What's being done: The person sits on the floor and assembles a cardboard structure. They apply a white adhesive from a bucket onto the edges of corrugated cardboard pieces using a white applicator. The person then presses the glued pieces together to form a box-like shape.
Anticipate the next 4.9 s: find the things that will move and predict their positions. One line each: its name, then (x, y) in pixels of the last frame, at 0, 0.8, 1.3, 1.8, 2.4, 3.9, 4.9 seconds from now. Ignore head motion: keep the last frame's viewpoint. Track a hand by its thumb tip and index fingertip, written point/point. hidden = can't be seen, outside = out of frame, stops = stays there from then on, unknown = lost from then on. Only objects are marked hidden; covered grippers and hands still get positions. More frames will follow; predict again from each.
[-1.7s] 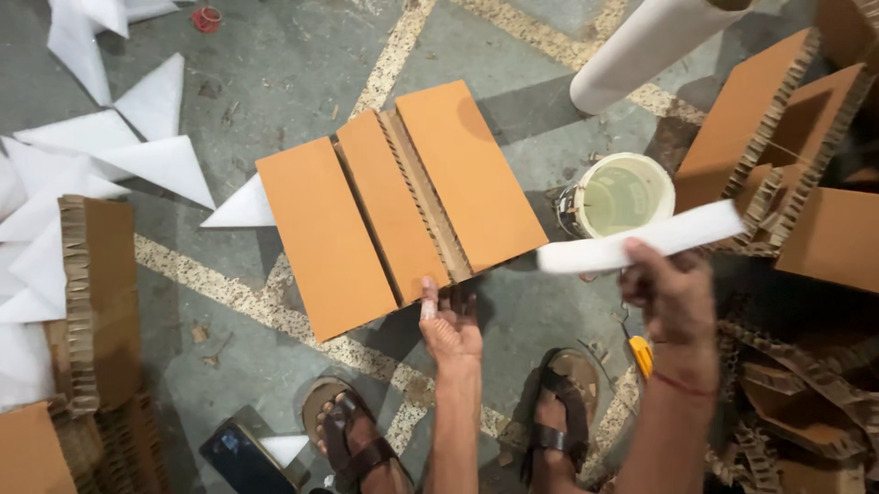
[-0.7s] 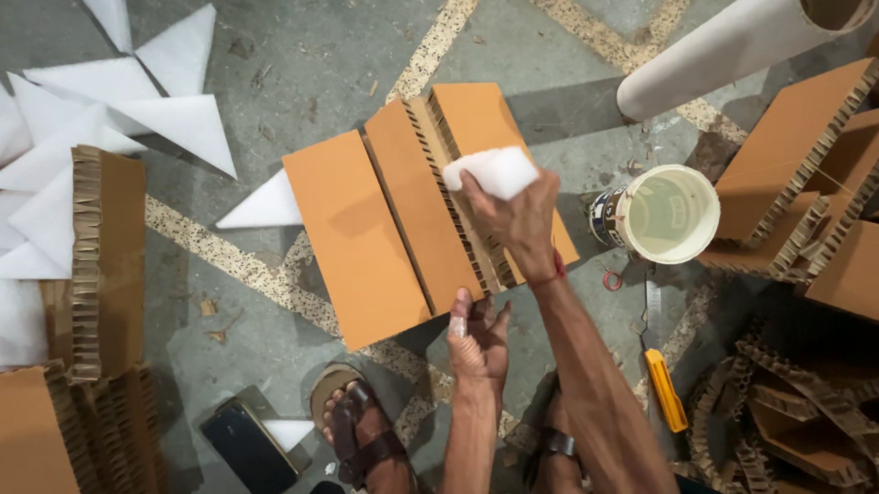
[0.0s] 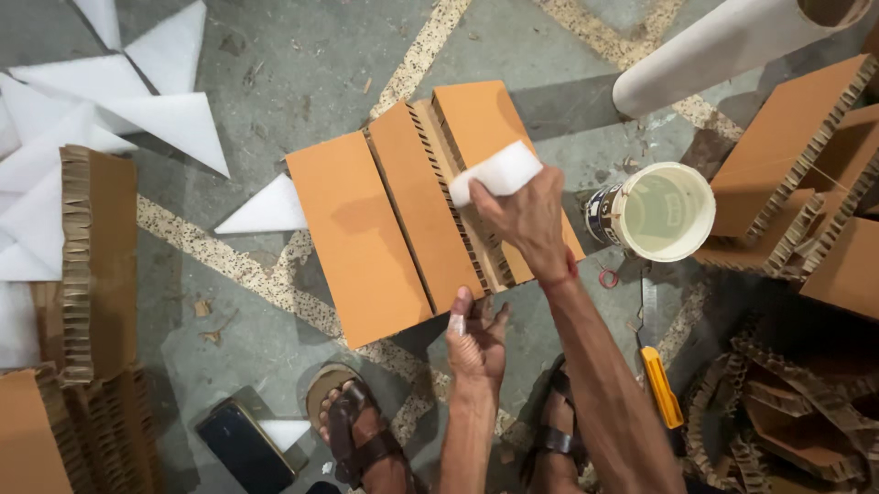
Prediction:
three-panel grooved cardboard sheet: (427, 209) (426, 208) (435, 205) (441, 204) (445, 200) (438, 231) (453, 225)
white foam strip applicator: (496, 173) (499, 206) (586, 264) (567, 303) (598, 302) (728, 216) (694, 205)
left hand: (461, 290)/(467, 289) (462, 294)/(467, 286) (464, 292)/(475, 282) (463, 293)/(476, 278) (467, 294)/(482, 283) (491, 313)/(494, 322) (469, 272)/(458, 226)
right hand: (471, 184)/(484, 174) (474, 222)/(490, 214) (540, 274)/(540, 257) (544, 319)/(551, 291) (541, 315)/(553, 295) (688, 217)/(731, 204) (673, 216)/(696, 203)

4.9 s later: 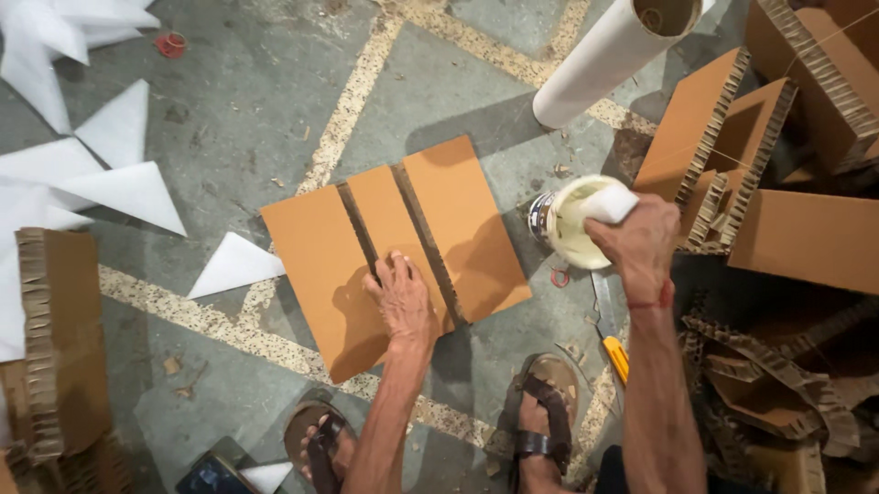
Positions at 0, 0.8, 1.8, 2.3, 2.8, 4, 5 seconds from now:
white foam strip applicator: (604, 207) (587, 209) (631, 226) (549, 293) (489, 331) (469, 296) (411, 132)
right hand: (588, 219)/(607, 205) (565, 228)/(594, 215) (626, 227)/(628, 231) (539, 301)/(548, 288) (472, 330)/(490, 324) (447, 281)/(453, 272) (393, 139)/(411, 141)

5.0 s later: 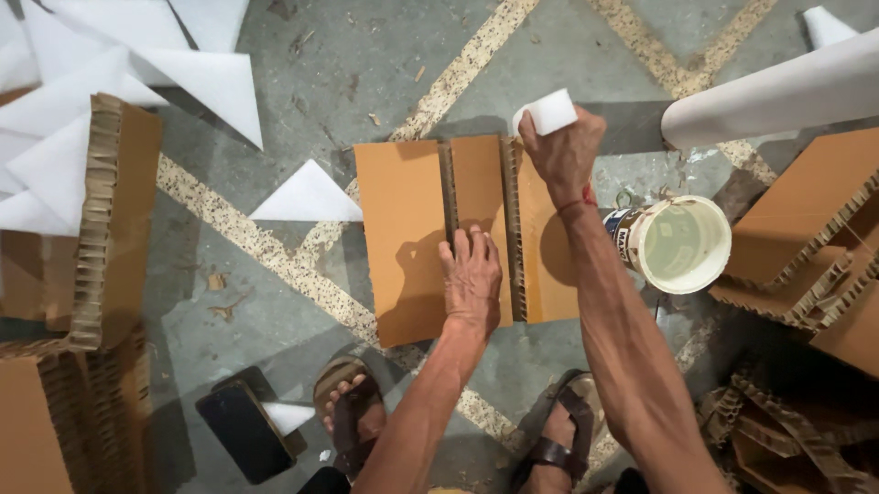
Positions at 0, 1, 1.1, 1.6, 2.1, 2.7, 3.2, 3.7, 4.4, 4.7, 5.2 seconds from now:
white foam strip applicator: (545, 114) (584, 133) (560, 108) (552, 239) (570, 109) (566, 262) (566, 121) (549, 171) (557, 201) (558, 290) (566, 292)
left hand: (482, 281)/(480, 230) (481, 280)/(479, 232) (481, 283)/(479, 232) (484, 282)/(479, 235) (482, 287)/(480, 233) (483, 281)/(480, 233) (482, 285)/(479, 234) (484, 290)/(480, 234) (485, 289)/(480, 234) (491, 291)/(481, 235) (494, 303)/(481, 240)
right hand: (522, 116)/(540, 123) (545, 150)/(562, 146) (528, 128)/(540, 120) (531, 266)/(554, 256) (534, 128)/(552, 121) (551, 286)/(570, 284) (540, 140)/(557, 134) (530, 198)/(550, 185) (532, 212)/(562, 211) (537, 307)/(557, 302) (539, 297)/(559, 295)

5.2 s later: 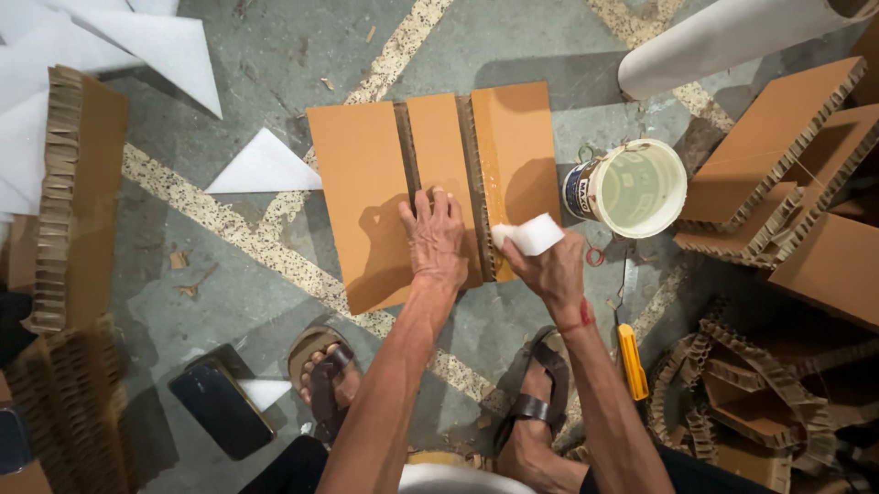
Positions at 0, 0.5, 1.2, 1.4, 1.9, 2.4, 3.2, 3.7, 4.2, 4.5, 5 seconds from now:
white foam strip applicator: (529, 236) (540, 258) (526, 169) (531, 233) (539, 92) (519, 115) (521, 56) (515, 91) (536, 260) (725, 202) (653, 170)
left hand: (463, 257)/(445, 194) (455, 252)/(446, 193) (450, 243)/(446, 191) (458, 251)/(446, 193) (451, 249)/(444, 191) (450, 243)/(443, 189) (450, 243)/(444, 187) (451, 245)/(444, 189) (462, 247)/(446, 189) (464, 244)/(451, 189) (464, 254)/(454, 190)
right hand: (503, 243)/(522, 239) (517, 270)/(532, 261) (499, 174)/(515, 171) (508, 253)/(527, 242) (505, 101)/(520, 101) (500, 148)/(521, 132) (497, 70)/(519, 66) (491, 117)/(509, 105) (522, 277)/(532, 262) (662, 193)/(698, 180) (628, 179)/(637, 156)

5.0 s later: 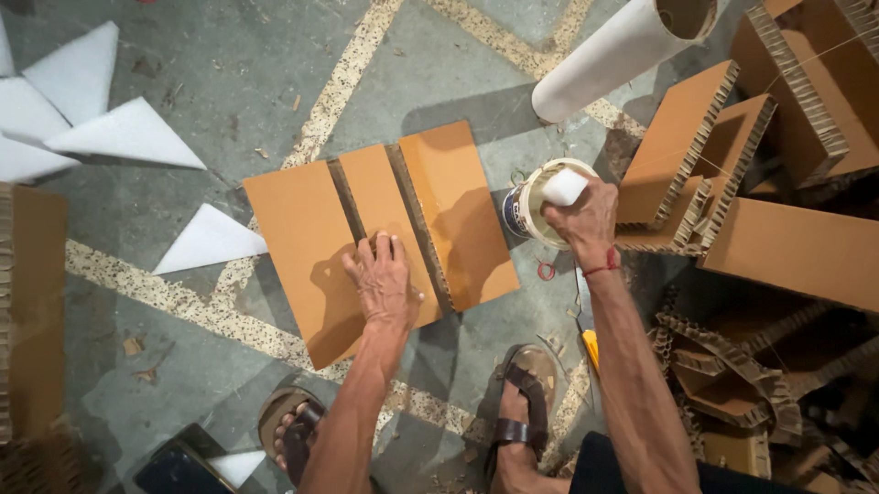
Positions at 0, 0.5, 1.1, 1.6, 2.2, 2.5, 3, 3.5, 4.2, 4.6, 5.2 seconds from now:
three-panel grooved cardboard sheet: (387, 240) (387, 240) (387, 240) (385, 232) (395, 228) (395, 224) (390, 217) (382, 212) (354, 205) (378, 208) (375, 211)
white foam strip applicator: (563, 189) (554, 197) (610, 208) (646, 219) (561, 265) (471, 311) (440, 337) (402, 288) (344, 156) (404, 257) (357, 175)
left hand: (416, 296)/(393, 238) (416, 294)/(395, 238) (413, 294)/(391, 237) (363, 268)/(295, 255) (326, 290)/(321, 302) (325, 285)/(327, 294) (326, 277)/(323, 297) (326, 279)/(319, 297) (300, 273)/(296, 293) (320, 274)/(319, 299) (317, 278)/(314, 296)
right hand: (544, 200)/(548, 179) (565, 204)/(560, 193) (591, 216)/(619, 192) (640, 217)/(639, 220) (559, 266)/(565, 279) (446, 321)/(456, 316) (412, 340)/(406, 334) (368, 278)/(383, 276) (319, 176)/(338, 150) (381, 280)/(394, 268) (329, 204)/(352, 188)

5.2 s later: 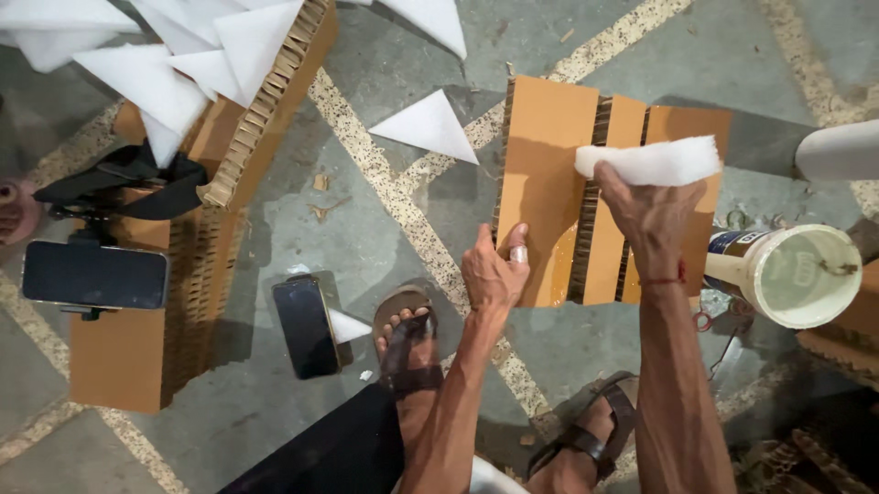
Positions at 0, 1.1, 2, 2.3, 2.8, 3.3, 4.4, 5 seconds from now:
three-panel grooved cardboard sheet: (611, 200) (626, 211) (623, 208) (624, 207) (629, 214) (624, 240) (630, 246) (641, 248)
white foam strip applicator: (650, 162) (638, 317) (666, 129) (668, 114) (643, 204) outside outside (874, 348)
left hand: (523, 228)/(500, 240) (537, 236)/(516, 249) (536, 236)/(515, 249) (536, 235)/(515, 248) (533, 237)/(512, 250) (531, 248)/(511, 247) (549, 213)/(524, 233) (556, 225)/(535, 237)
right hand: (601, 173)/(630, 170) (595, 322)/(618, 318) (626, 126)/(666, 117) (626, 106)/(667, 99) (606, 219)/(631, 207) outside outside (827, 340)/(825, 344)

